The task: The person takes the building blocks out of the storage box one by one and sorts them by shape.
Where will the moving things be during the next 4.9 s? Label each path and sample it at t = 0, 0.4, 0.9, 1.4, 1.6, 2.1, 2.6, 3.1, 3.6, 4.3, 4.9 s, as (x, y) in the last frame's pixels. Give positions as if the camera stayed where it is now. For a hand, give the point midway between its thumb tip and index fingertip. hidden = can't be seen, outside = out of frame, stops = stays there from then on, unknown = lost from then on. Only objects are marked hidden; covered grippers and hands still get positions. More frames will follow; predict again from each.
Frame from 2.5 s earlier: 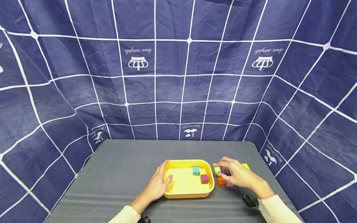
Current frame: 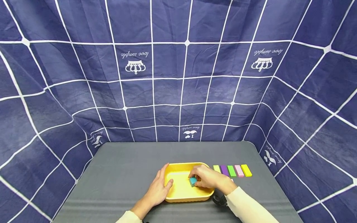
light blue cube block: (193, 181) (196, 179) (203, 176) (210, 175) (212, 174) (220, 174) (228, 175) (236, 177) (238, 179) (238, 183) (238, 183)
right hand: (190, 184) (193, 182) (201, 179) (209, 178) (211, 176) (220, 176) (228, 176) (236, 178) (237, 180) (237, 187) (237, 184)

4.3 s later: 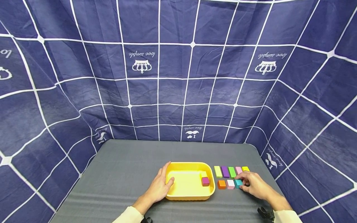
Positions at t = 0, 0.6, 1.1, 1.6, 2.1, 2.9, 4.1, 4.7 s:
magenta cube block: (205, 181) (205, 181) (205, 181) (205, 181) (205, 181) (205, 182) (196, 180) (197, 179)
right hand: (237, 188) (238, 185) (231, 177) (217, 176) (205, 179) (202, 185) (193, 185) (193, 182)

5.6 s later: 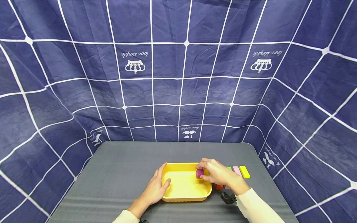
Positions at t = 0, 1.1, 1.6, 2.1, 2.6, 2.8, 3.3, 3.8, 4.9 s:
magenta cube block: (200, 173) (214, 172) (221, 171) (231, 171) (241, 175) (243, 177) (244, 182) (244, 183) hidden
right hand: (198, 175) (212, 174) (219, 173) (230, 173) (240, 177) (243, 180) (244, 185) (243, 187) (224, 175)

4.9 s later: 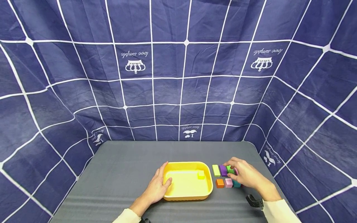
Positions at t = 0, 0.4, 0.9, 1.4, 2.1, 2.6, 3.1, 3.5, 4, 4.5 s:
yellow cube block: (201, 175) (201, 175) (201, 175) (200, 175) (199, 176) (202, 171) (210, 169) (218, 168) (228, 169) (243, 174)
right hand: (225, 174) (208, 174) (197, 176) (197, 178) (195, 177) (199, 173) (208, 171) (216, 169) (228, 171) (242, 175)

